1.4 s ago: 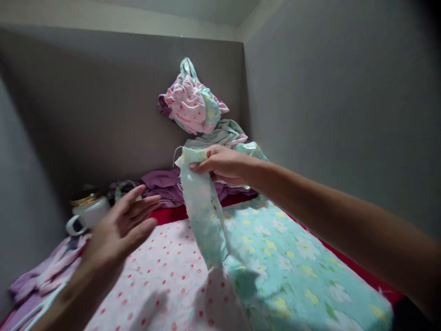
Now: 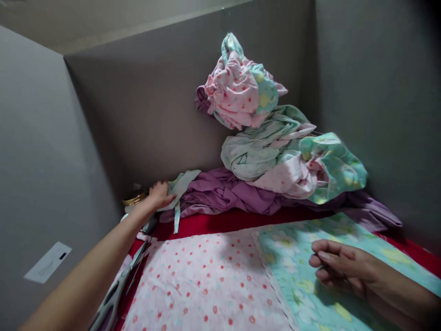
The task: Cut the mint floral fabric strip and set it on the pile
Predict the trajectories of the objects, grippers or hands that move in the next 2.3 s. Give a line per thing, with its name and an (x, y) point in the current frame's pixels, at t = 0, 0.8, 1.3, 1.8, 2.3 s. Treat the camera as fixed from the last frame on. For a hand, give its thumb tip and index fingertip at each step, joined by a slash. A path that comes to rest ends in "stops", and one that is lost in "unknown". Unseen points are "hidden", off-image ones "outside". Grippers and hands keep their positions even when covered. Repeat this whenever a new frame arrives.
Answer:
left hand: (177, 190)/(174, 184) (161, 307)/(163, 279) (160, 305)/(160, 277) (164, 251)/(168, 241) (174, 248)/(173, 242)
right hand: (317, 255)/(315, 250) (323, 256)/(313, 243) (321, 254)/(310, 239) (355, 219)/(353, 215) (334, 225)/(343, 233)

